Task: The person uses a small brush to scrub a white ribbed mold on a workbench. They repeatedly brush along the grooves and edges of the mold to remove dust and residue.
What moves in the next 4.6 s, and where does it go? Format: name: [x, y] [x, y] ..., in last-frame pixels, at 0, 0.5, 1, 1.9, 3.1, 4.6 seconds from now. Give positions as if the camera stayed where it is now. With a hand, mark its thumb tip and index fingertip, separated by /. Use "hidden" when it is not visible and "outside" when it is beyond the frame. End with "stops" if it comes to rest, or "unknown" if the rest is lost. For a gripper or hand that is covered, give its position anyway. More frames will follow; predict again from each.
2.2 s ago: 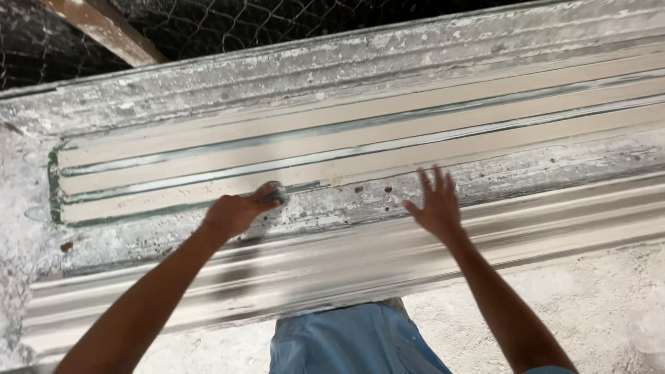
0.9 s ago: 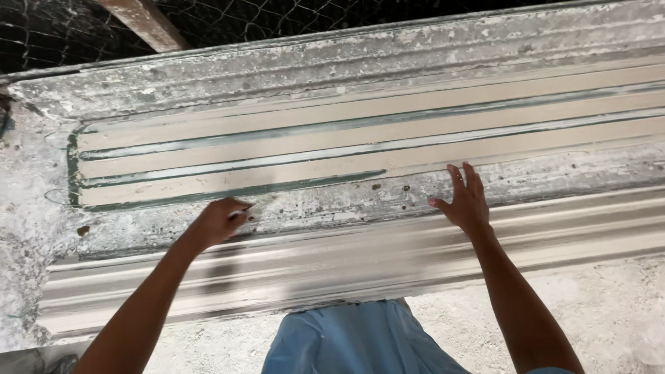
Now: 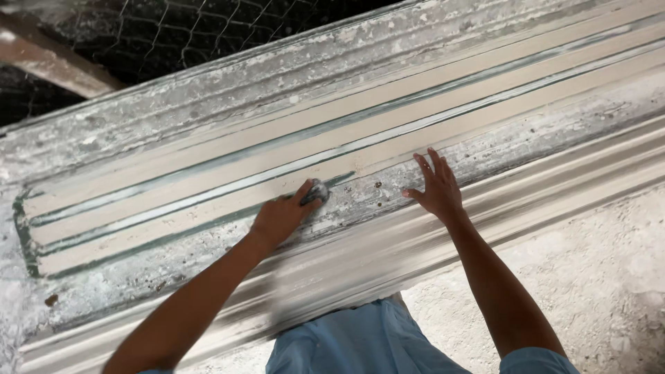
small dark-handled scraper brush: [310, 195] [360, 176] [377, 163] [346, 184] [409, 166] [441, 154]
left hand: [286, 214]/[318, 201] [340, 195]/[366, 185] [364, 182]/[385, 176] [326, 193]/[358, 191] [403, 184]/[408, 169] [432, 167]/[451, 160]
right hand: [402, 193]/[416, 153] [401, 197]/[415, 157] [404, 194]/[417, 154] [480, 168]/[498, 131] [507, 154]/[515, 119] [508, 158]/[516, 122]

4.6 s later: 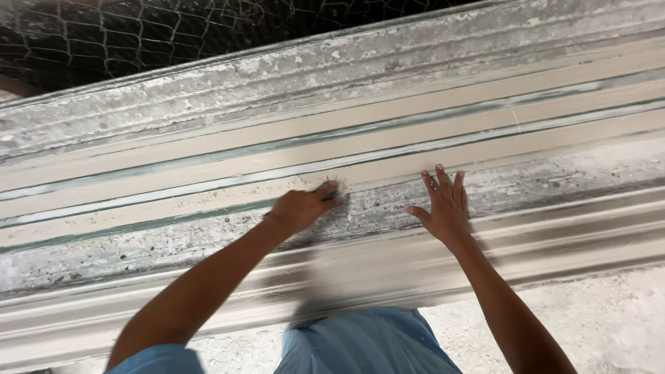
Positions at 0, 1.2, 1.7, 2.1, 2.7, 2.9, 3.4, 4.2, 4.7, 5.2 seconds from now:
small dark-handled scraper brush: [328, 195] [320, 196] [339, 189] [328, 191] [359, 186] [323, 207] [364, 196] [366, 191] [324, 198] [332, 196]
left hand: [316, 207]/[339, 202] [295, 210]/[326, 202] [318, 201]/[343, 197] [304, 200]/[332, 195] [337, 201]/[358, 190] [315, 220]/[326, 206] [370, 199]/[366, 197] [351, 202]/[372, 202] [339, 207]/[333, 183] [325, 207]/[348, 202]
right hand: [405, 210]/[424, 173] [403, 210]/[420, 172] [403, 210]/[420, 172] [407, 210]/[424, 173] [400, 210]/[416, 173] [416, 203]/[440, 164] [422, 206]/[457, 164] [421, 208]/[452, 168] [424, 205]/[440, 166] [461, 189]/[482, 150]

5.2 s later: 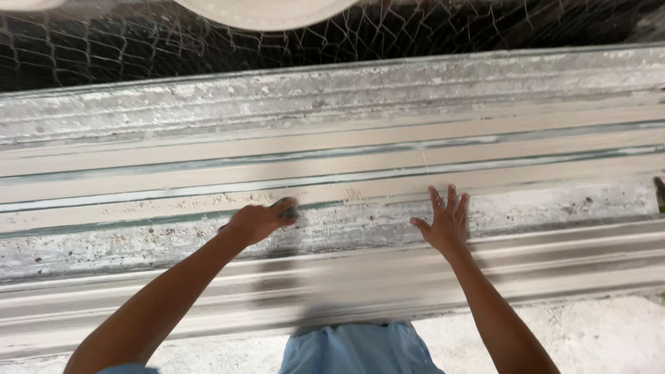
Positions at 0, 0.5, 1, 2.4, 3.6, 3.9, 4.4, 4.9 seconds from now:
small dark-handled scraper brush: [286, 213] [305, 212] [324, 222] [344, 213] [423, 203] [356, 211] [379, 207] [413, 212]
left hand: [277, 223]/[300, 220] [289, 219]/[314, 221] [311, 234]/[325, 218] [338, 224]/[360, 220] [416, 214]/[422, 214] [347, 219]/[371, 219] [374, 217]/[393, 215] [409, 222]/[424, 218]
right hand: [410, 219]/[432, 185] [413, 226]/[440, 190] [417, 224]/[445, 189] [418, 227]/[446, 194] [423, 233]/[455, 198] [493, 231]/[522, 199] [517, 223]/[536, 187] [523, 224]/[535, 191]

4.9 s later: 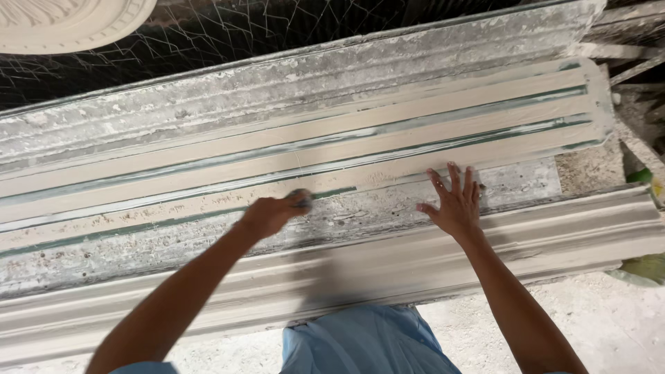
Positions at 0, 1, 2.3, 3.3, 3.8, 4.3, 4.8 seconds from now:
small dark-handled scraper brush: [297, 203] [344, 196] [311, 195] [422, 181] [430, 184] [445, 173] [441, 174]
left hand: [291, 213]/[311, 207] [335, 209]/[355, 202] [294, 209]/[319, 201] [408, 192]/[426, 191] [437, 192]/[432, 174] [450, 186]/[451, 178] [446, 185]/[442, 168]
right hand: [415, 207]/[428, 170] [413, 204]/[426, 167] [405, 205]/[421, 167] [439, 206]/[456, 167] [523, 188]/[544, 149] [525, 183]/[546, 147] [527, 182]/[547, 144]

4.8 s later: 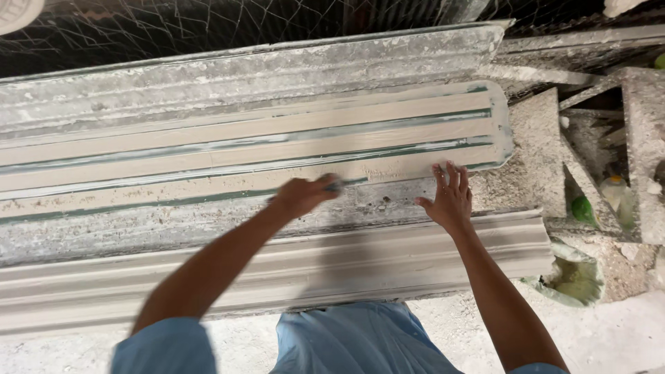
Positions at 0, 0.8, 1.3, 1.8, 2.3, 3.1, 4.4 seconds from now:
small dark-handled scraper brush: [328, 187] [270, 200] [268, 205] [296, 201] [377, 190] [381, 194] [383, 193]
left hand: [330, 198]/[332, 181] [271, 206]/[271, 206] [260, 211]/[271, 197] [294, 207]/[296, 199] [367, 203]/[370, 187] [358, 205]/[387, 204] [370, 204]/[396, 205]
right hand: [414, 201]/[434, 166] [415, 194]/[434, 160] [416, 197]/[437, 162] [405, 202]/[424, 167] [437, 199]/[447, 168] [494, 188]/[516, 164] [496, 190]/[510, 173]

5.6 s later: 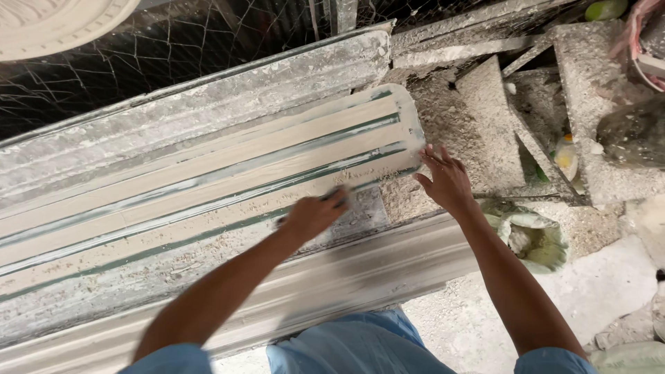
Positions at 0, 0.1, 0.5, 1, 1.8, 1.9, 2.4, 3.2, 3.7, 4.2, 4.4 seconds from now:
small dark-handled scraper brush: [332, 196] [372, 187] [283, 229] [400, 195] [382, 189] [359, 191] [410, 185] [407, 177] [411, 174] [425, 173] [416, 151]
left hand: [323, 213]/[344, 203] [357, 204]/[375, 195] [296, 235]/[294, 231] [401, 200]/[400, 199] [374, 202]/[388, 199] [349, 207]/[371, 202] [397, 199]/[409, 187] [414, 191]/[415, 182] [417, 195]/[416, 186] [435, 175]/[429, 159] [432, 170]/[428, 159]
right hand: [417, 176]/[422, 153] [421, 176]/[422, 155] [426, 172]/[419, 154] [427, 166]/[423, 148] [437, 162]/[428, 157] [438, 165]/[431, 158] [438, 170]/[433, 161] [442, 180]/[443, 175] [445, 179]/[439, 172] [439, 153]/[420, 162] [444, 152]/[421, 163]

